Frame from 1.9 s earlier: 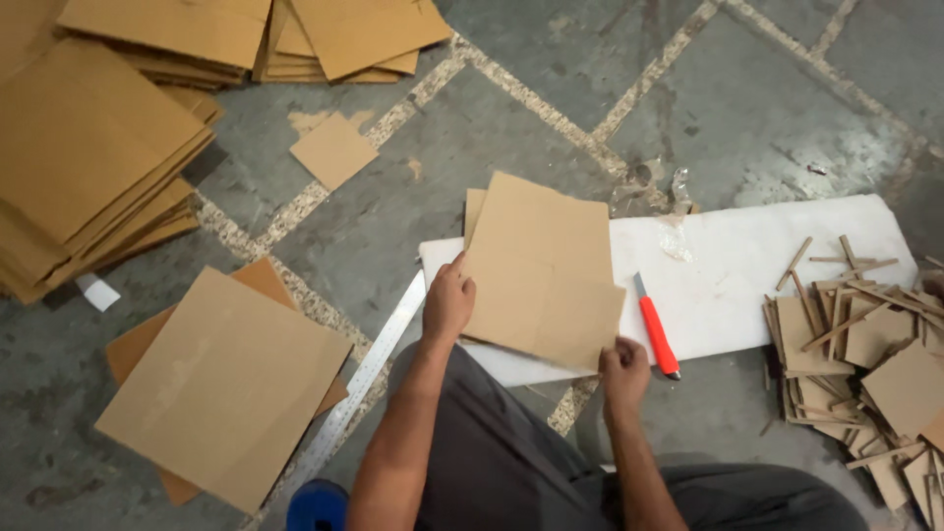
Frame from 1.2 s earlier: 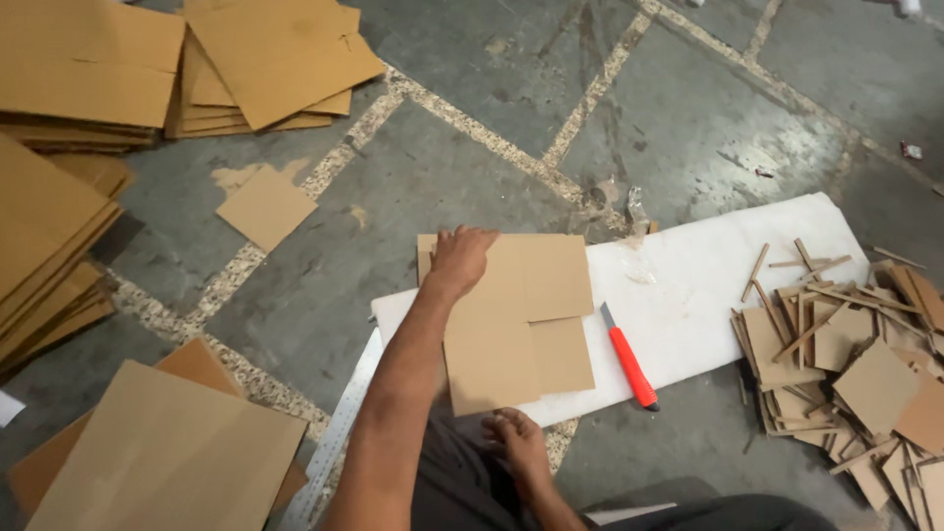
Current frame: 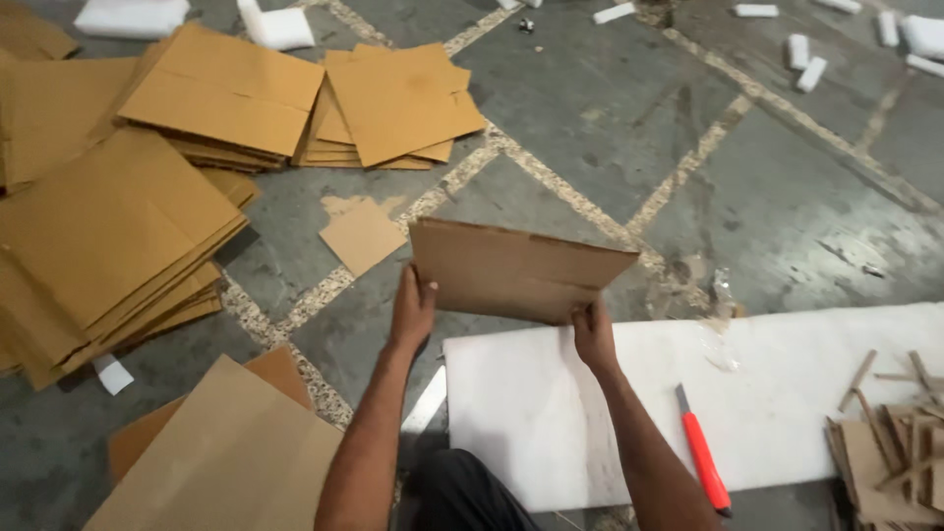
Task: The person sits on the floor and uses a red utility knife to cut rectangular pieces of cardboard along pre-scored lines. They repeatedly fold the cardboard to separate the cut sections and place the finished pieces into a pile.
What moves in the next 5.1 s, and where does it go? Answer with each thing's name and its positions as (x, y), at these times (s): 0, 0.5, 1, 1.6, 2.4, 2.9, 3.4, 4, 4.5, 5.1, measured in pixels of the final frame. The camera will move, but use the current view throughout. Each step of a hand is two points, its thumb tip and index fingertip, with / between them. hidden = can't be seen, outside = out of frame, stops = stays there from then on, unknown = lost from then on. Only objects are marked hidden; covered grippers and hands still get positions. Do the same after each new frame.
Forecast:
stack of brown cardboard sheets: (516, 273) (512, 281) (517, 285) (521, 285) (492, 256) (468, 231) (482, 264) (483, 259) (471, 255) (473, 254)
left hand: (434, 280)/(420, 255) (427, 297)/(415, 283) (428, 304)/(417, 287) (436, 255)/(427, 257) (395, 266)/(402, 262) (386, 274)/(401, 265) (404, 272)/(394, 253) (406, 275)/(396, 264) (408, 284)/(397, 270) (398, 279)/(384, 266)
right hand: (579, 309)/(580, 297) (564, 311)/(566, 300) (562, 314)/(565, 309) (562, 315)/(563, 308) (575, 291)/(581, 278) (542, 279)/(549, 269) (553, 282)/(550, 278) (552, 279)/(550, 271) (546, 249)/(544, 209) (542, 249)/(546, 235)

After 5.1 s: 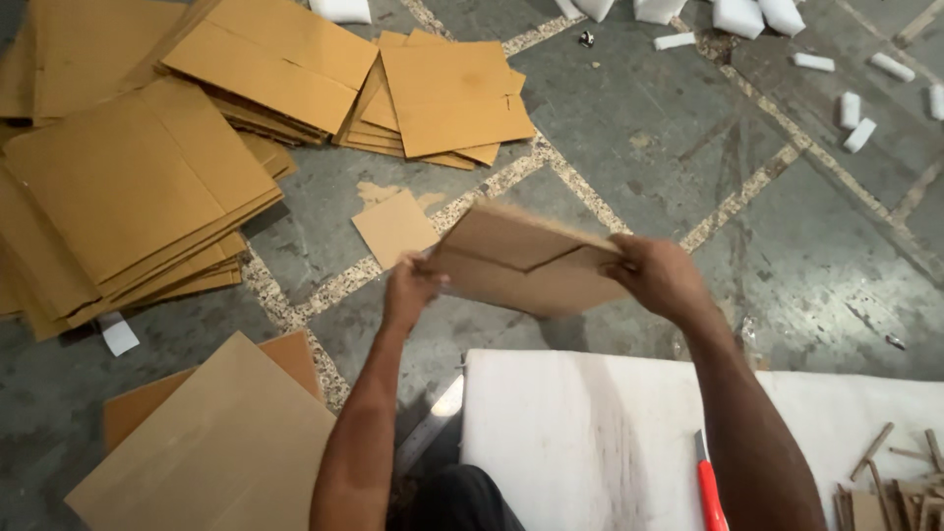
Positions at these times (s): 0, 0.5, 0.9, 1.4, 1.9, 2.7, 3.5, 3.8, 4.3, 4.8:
stack of brown cardboard sheets: (528, 261) (554, 275) (555, 278) (544, 265) (569, 331) (628, 440) (635, 406) (610, 371) (562, 392) (561, 401)
left hand: (443, 275)/(429, 260) (468, 277)/(465, 264) (470, 278)/(468, 259) (471, 271)/(469, 264) (489, 312)/(490, 320) (641, 472)/(618, 461) (577, 406)/(569, 395) (535, 364)/(527, 359) (492, 401)/(478, 410) (488, 408)/(477, 401)
right hand: (606, 268)/(611, 253) (601, 309)/(604, 299) (590, 315)/(591, 307) (612, 315)/(611, 305) (656, 364)/(646, 360) (650, 477)/(635, 446) (678, 457)/(689, 430) (669, 425)/(700, 402) (628, 432)/(647, 408) (626, 437)/(646, 414)

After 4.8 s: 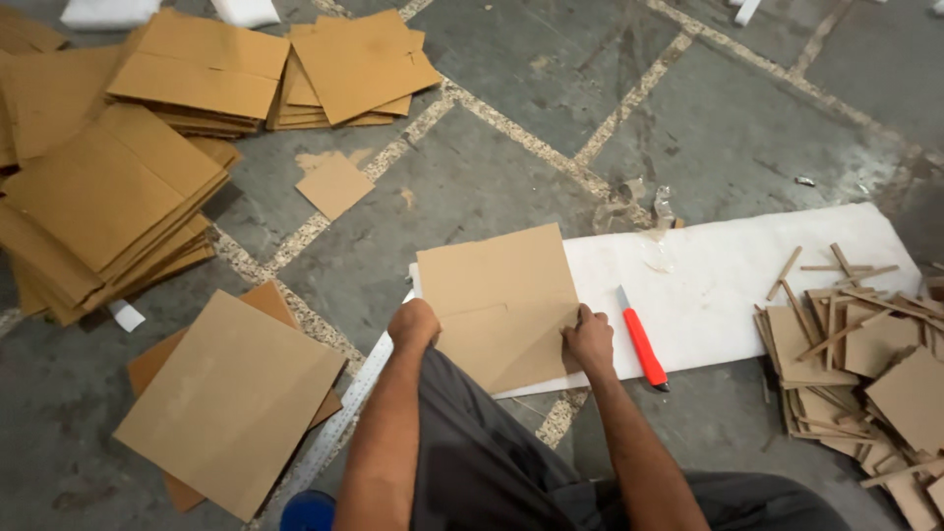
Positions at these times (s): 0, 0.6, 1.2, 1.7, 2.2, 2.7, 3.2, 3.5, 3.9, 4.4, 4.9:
red utility knife: (643, 345) (643, 345) (643, 345) (635, 337) (515, 296) (503, 274) (503, 282) (507, 296) (513, 319) (525, 340) (508, 283)
left hand: (435, 327)/(426, 324) (468, 301)/(484, 283) (491, 352)/(486, 274) (490, 353)/(485, 276) (491, 353)/(483, 278) (492, 352)/(484, 276) (490, 327)/(486, 278) (487, 313)/(487, 278) (488, 319)/(488, 281) (495, 351)/(487, 282) (489, 362)/(485, 282)
right hand: (561, 330)/(577, 308) (561, 334)/(578, 303) (574, 330)/(596, 309) (629, 356)/(646, 333) (519, 324)/(527, 287) (505, 300)/(506, 265) (516, 306)/(508, 270) (523, 322)/(513, 285) (529, 348)/(517, 308) (540, 366)/(528, 328) (514, 308)/(515, 275)

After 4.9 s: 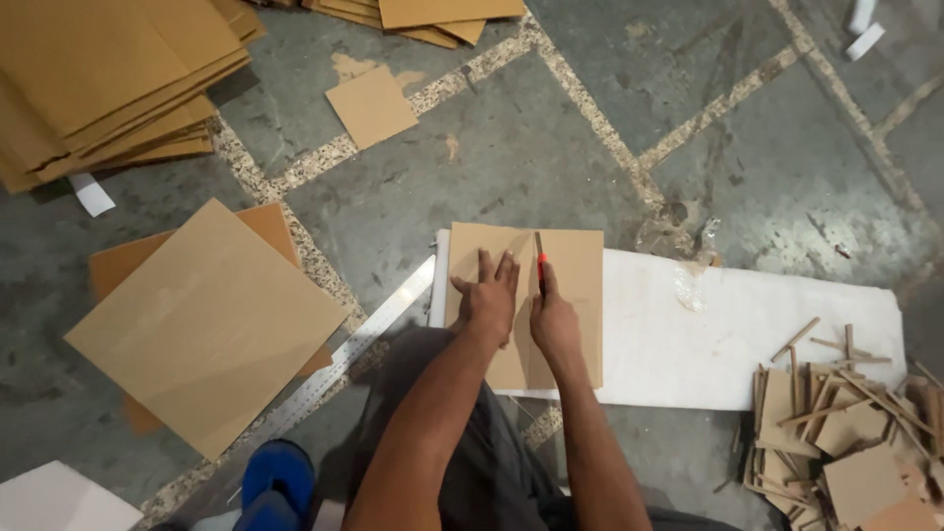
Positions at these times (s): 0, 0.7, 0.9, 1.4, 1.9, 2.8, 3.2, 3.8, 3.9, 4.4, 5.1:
red utility knife: (544, 274) (542, 253) (545, 265) (548, 339) (555, 309) (544, 256) (550, 308) (548, 328) (547, 326) (547, 324) (549, 356)
left hand: (497, 348)/(516, 261) (504, 328)/(517, 258) (507, 322)/(518, 258) (508, 325)/(521, 261) (503, 349)/(521, 265) (514, 301)/(522, 257) (515, 298)/(523, 258) (515, 294)/(524, 257) (519, 294)/(525, 257) (521, 300)/(523, 258) (502, 347)/(519, 260)
right hand: (538, 298)/(551, 262) (549, 274)/(545, 241) (550, 289)/(544, 254) (555, 354)/(548, 320) (552, 333)/(563, 296) (554, 264)/(544, 240) (558, 318)/(547, 289) (558, 333)/(544, 310) (556, 332)/(542, 309) (557, 331)/(543, 311) (553, 346)/(542, 324)

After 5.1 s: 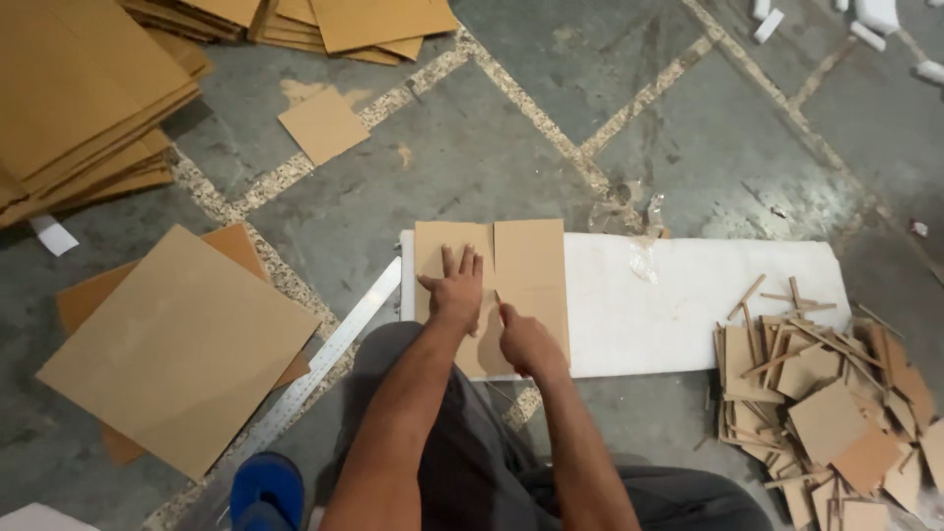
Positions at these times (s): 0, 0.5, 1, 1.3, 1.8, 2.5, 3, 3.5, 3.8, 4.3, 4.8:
stack of brown cardboard sheets: (491, 296) (490, 291) (489, 279) (511, 278) (493, 231) (513, 265) (506, 266) (509, 273) stops
red utility knife: (510, 332) (581, 312) (559, 292) (584, 302) (532, 312) (498, 347) (495, 355) (529, 365) (536, 326) (530, 322) (528, 319)
left hand: (471, 336)/(477, 253) (473, 332)/(479, 249) (477, 329)/(478, 250) (486, 325)/(494, 253) (475, 278)/(479, 235) (491, 329)/(504, 270) (483, 330)/(501, 268) (483, 336)/(503, 268) (483, 339)/(503, 272) (494, 306)/(504, 278) (494, 307)/(503, 278)
right hand: (514, 323)/(503, 306) (577, 320)/(583, 302) (552, 302)/(551, 302) (567, 308)/(567, 302) (523, 304)/(528, 294) (491, 330)/(498, 324) (499, 340)/(491, 332) (518, 359)/(525, 355) (532, 354)/(545, 320) (527, 349)/(532, 309) (533, 344)/(529, 305)

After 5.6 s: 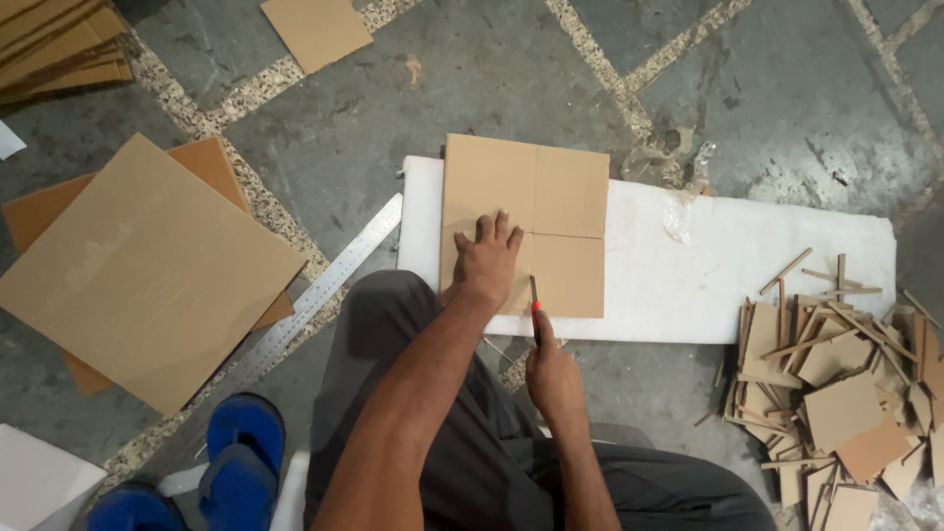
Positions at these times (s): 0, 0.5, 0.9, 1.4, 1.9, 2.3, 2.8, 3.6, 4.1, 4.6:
red utility knife: (538, 322) (548, 293) (542, 282) (541, 311) (543, 327) (541, 352) (557, 315) (543, 271) (544, 282) (540, 290)
right hand: (537, 352)/(544, 308) (542, 324)/(558, 285) (539, 310)/(547, 271) (541, 340)/(547, 299) (544, 362)/(548, 316) (542, 386)/(545, 340) (550, 350)/(564, 311) (545, 298)/(546, 261) (550, 297)/(545, 265) (547, 304)/(540, 275)

